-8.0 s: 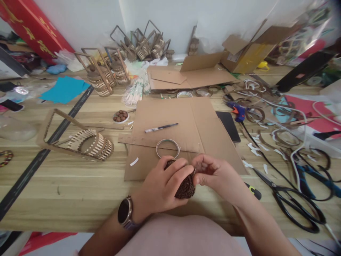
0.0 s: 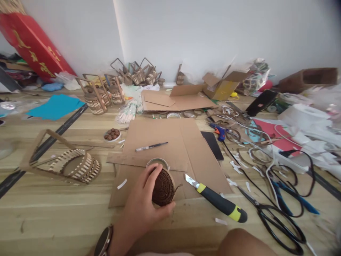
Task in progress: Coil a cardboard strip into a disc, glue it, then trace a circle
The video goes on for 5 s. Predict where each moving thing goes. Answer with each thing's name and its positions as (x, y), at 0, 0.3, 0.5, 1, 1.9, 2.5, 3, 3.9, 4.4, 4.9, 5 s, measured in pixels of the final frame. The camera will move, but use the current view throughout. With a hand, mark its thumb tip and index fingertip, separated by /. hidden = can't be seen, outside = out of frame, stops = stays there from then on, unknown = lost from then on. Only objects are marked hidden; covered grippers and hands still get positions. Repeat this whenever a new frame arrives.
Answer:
coiled cardboard disc: (163, 188) (158, 184) (157, 186) (157, 187) (161, 204) (161, 199) (162, 198) (162, 203) (160, 191) stops
thin white tape roll: (158, 166) (158, 166) (158, 166) (158, 166) (158, 168) (157, 165) (153, 165) (160, 166) (150, 158) stops
small white tape piece: hidden hidden hidden hidden hidden hidden (168, 162) (199, 148) (175, 188) (171, 191) (172, 191)
left hand: (165, 197)/(161, 166) (161, 193)/(154, 162) (162, 196)/(156, 163) (168, 198)/(162, 170) (161, 226)/(166, 184) (162, 216)/(164, 179) (163, 213)/(162, 178) (163, 220)/(167, 180) (171, 211)/(163, 172) stops

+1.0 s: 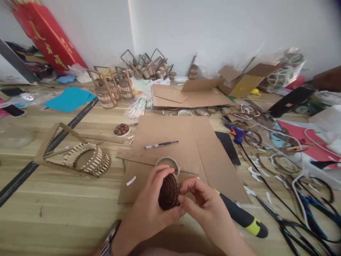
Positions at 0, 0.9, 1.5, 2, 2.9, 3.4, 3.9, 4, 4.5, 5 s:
coiled cardboard disc: (168, 191) (171, 208) (171, 202) (172, 201) (173, 208) (172, 196) (172, 197) (172, 197) (171, 198) (171, 194)
thin white tape roll: (167, 166) (169, 169) (167, 165) (163, 165) (172, 168) (162, 159) stops
small white tape piece: hidden hidden hidden (180, 164) (217, 152) (190, 196) (186, 199) (187, 199) (194, 181) (198, 176)
left hand: (180, 204)/(175, 173) (171, 231)/(176, 187) (172, 221)/(174, 181) (173, 217)/(172, 180) (174, 226)/(179, 184) (183, 218)/(176, 175) (185, 220)/(176, 175) (185, 221)/(176, 176) (186, 221)/(174, 174) (186, 214)/(178, 172)
right hand: (180, 196)/(181, 195) (181, 177)/(174, 177) (193, 172)/(185, 167) (183, 170)/(178, 169) (210, 156)/(209, 159) (194, 192)/(192, 197) (189, 193)/(188, 197) (189, 194)/(188, 197) (200, 207)/(197, 187) (196, 203)/(201, 178)

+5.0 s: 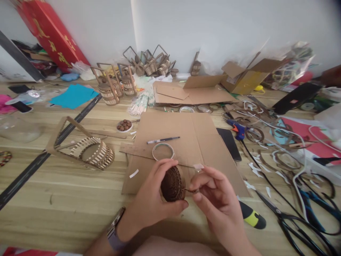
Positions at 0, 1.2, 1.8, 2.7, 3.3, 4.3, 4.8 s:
coiled cardboard disc: (173, 184) (175, 189) (176, 191) (180, 196) (175, 185) stops
small white tape piece: (198, 166) (188, 188) (187, 189) (191, 192) (187, 186) hidden hidden
left hand: (186, 203)/(179, 164) (184, 210)/(183, 168) (185, 213)/(183, 170) (190, 222)/(189, 175) (180, 195)/(180, 170) (178, 193)/(184, 177) (178, 191)/(184, 176)
right hand: (196, 192)/(201, 169) (191, 182)/(190, 186) (187, 187)/(188, 185) (189, 198)/(183, 172) (190, 182)/(191, 190) stops

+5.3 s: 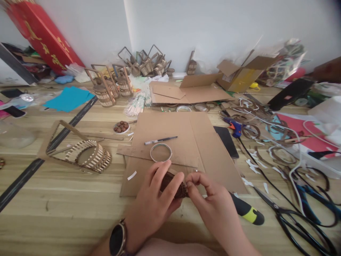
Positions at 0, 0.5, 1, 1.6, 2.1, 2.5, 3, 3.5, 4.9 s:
coiled cardboard disc: (174, 185) (174, 183) (174, 184) (166, 180) (169, 182) (171, 185) (175, 189) (176, 191) (182, 180)
small white tape piece: hidden hidden (187, 185) (259, 169) hidden hidden hidden hidden hidden
left hand: (174, 189)/(182, 175) (172, 187)/(181, 173) (174, 188)/(181, 174) (174, 188)/(167, 162) (174, 189)/(169, 164) (177, 195)/(173, 166) (181, 202)/(179, 171) (179, 202)/(182, 177) (184, 193)/(167, 159)
right hand: (189, 181)/(186, 188) (189, 183)/(186, 189) (190, 182)/(190, 190) (257, 172)/(258, 173) (277, 173)/(271, 173) (248, 169)/(247, 168) (198, 195)/(198, 200) (192, 191)/(193, 198) (187, 189)/(192, 191)

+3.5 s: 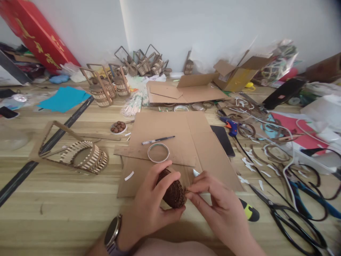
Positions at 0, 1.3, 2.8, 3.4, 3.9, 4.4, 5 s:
coiled cardboard disc: (173, 190) (178, 179) (164, 183) (168, 185) (161, 181) (157, 172) (158, 172)
blue hot glue gun: (231, 125) (231, 125) (242, 118) (304, 97) (237, 154) (202, 167) (194, 166)
left hand: (176, 202)/(178, 176) (181, 192)/(164, 159) (173, 193)/(161, 164) (176, 196)/(165, 165) (173, 191)/(166, 162) (171, 181)/(163, 158) (171, 182)/(164, 159)
right hand: (188, 190)/(190, 197) (184, 188)/(189, 190) (242, 115)/(241, 117) (294, 103)/(295, 107) (223, 164)/(223, 165) (202, 185)/(198, 186) (200, 188)/(196, 193)

